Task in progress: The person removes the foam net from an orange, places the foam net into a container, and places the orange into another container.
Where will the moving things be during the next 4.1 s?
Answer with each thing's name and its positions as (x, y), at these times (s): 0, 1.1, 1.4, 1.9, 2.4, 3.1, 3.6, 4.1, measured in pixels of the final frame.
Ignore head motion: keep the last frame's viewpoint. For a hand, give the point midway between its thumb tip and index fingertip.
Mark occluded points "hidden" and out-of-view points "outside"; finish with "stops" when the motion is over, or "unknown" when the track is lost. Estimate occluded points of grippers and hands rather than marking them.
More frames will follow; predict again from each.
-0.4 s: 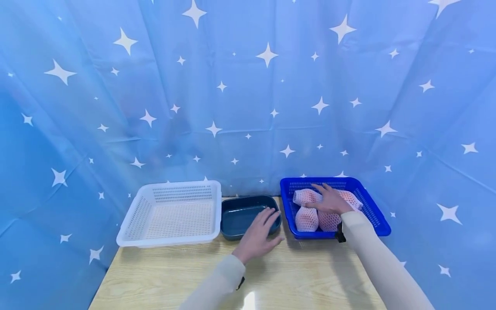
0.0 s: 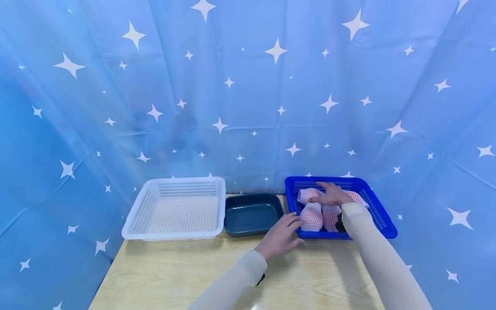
orange: (312, 195) (309, 197) (308, 196) (311, 187) (316, 185) (315, 191) (298, 208) (273, 239)
white foam net: (310, 195) (306, 197) (305, 196) (308, 187) (313, 184) (314, 190) (298, 208) (273, 239)
left hand: (309, 232) (313, 235) (313, 235) (312, 234) (313, 234) (311, 230) (286, 216) (268, 232)
right hand: (319, 192) (313, 195) (313, 195) (315, 186) (320, 181) (323, 185) (308, 202) (283, 232)

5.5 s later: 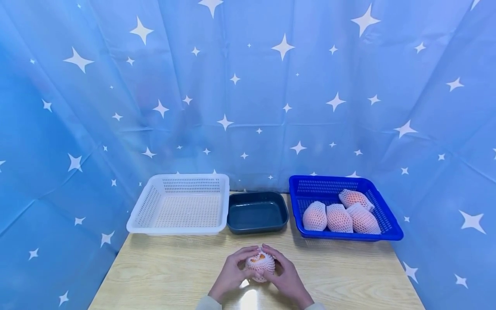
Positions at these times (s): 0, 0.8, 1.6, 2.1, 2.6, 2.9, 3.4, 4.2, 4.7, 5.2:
white foam net: (260, 266) (260, 265) (258, 265) (256, 265) (261, 264) (261, 267) (261, 263) (260, 261) (260, 260) (267, 242)
left hand: (266, 262) (264, 259) (259, 254) (259, 254) (267, 261) (266, 261) (262, 255) (260, 264) (260, 266) (260, 269)
right hand: (267, 260) (267, 261) (270, 259) (269, 262) (267, 260) (270, 262) (275, 258) (275, 255) (272, 253) (278, 235)

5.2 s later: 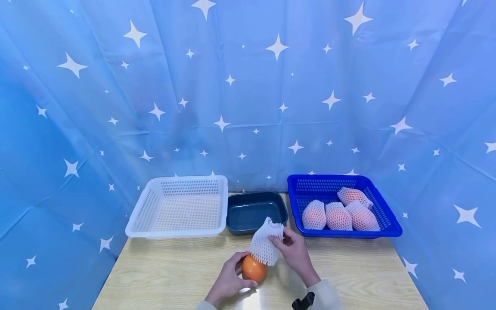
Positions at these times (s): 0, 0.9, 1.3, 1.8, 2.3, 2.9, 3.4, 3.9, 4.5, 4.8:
orange: (254, 269) (254, 268) (255, 268) (255, 269) (254, 268) (250, 261) (238, 239) (217, 213) (206, 189) (206, 187)
white foam net: (266, 242) (271, 203) (271, 206) stops
left hand: (260, 269) (261, 270) (261, 270) (261, 271) (261, 271) (257, 263) (244, 240) (223, 214) (211, 190) (212, 187)
right hand: (277, 235) (278, 197) (275, 201) (276, 200) (276, 198) (273, 198) (264, 205) (247, 218) (229, 228) (225, 228)

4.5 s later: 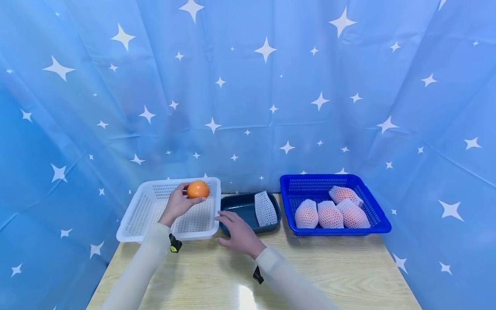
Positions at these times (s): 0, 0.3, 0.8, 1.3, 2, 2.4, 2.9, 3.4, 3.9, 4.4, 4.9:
orange: (198, 191) (198, 189) (203, 193) (207, 195) (207, 198) stops
left hand: (204, 191) (205, 189) (210, 195) (213, 199) (214, 201) (213, 200) (214, 184) (220, 177) (233, 183) (258, 200) (286, 217)
right hand: (221, 229) (218, 230) (216, 234) (216, 234) (216, 234) (216, 234) (216, 235) (216, 232) (237, 222) (275, 202) (302, 196)

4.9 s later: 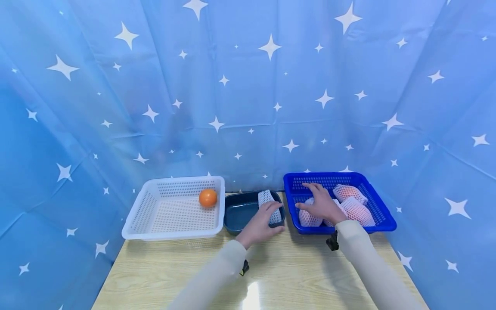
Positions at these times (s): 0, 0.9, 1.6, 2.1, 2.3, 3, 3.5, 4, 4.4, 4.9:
orange: (308, 216) (307, 214) (307, 212) (309, 207) (309, 207) (316, 201) (300, 209) (276, 231) (262, 248) (258, 255)
white foam net: (308, 215) (306, 214) (305, 212) (307, 208) (308, 208) (314, 201) (299, 210) (275, 231) (261, 247) (257, 254)
left hand: (291, 216) (309, 229) (309, 229) (308, 229) (308, 229) (304, 224) (274, 212) (265, 229) (264, 243) (262, 249)
right hand: (306, 194) (312, 215) (311, 214) (312, 206) (313, 204) (319, 198) (303, 208) (278, 232) (265, 250) (262, 256)

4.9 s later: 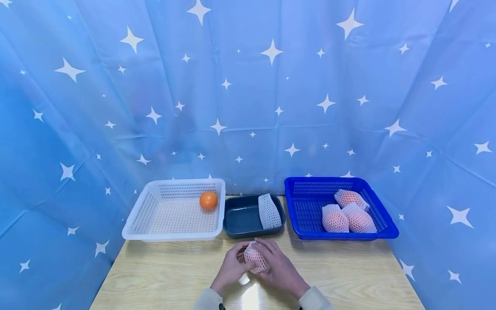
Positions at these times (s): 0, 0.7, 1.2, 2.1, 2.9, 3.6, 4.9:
left hand: (261, 253) (260, 254) (259, 257) (252, 254) (256, 250) (258, 256) (258, 263)

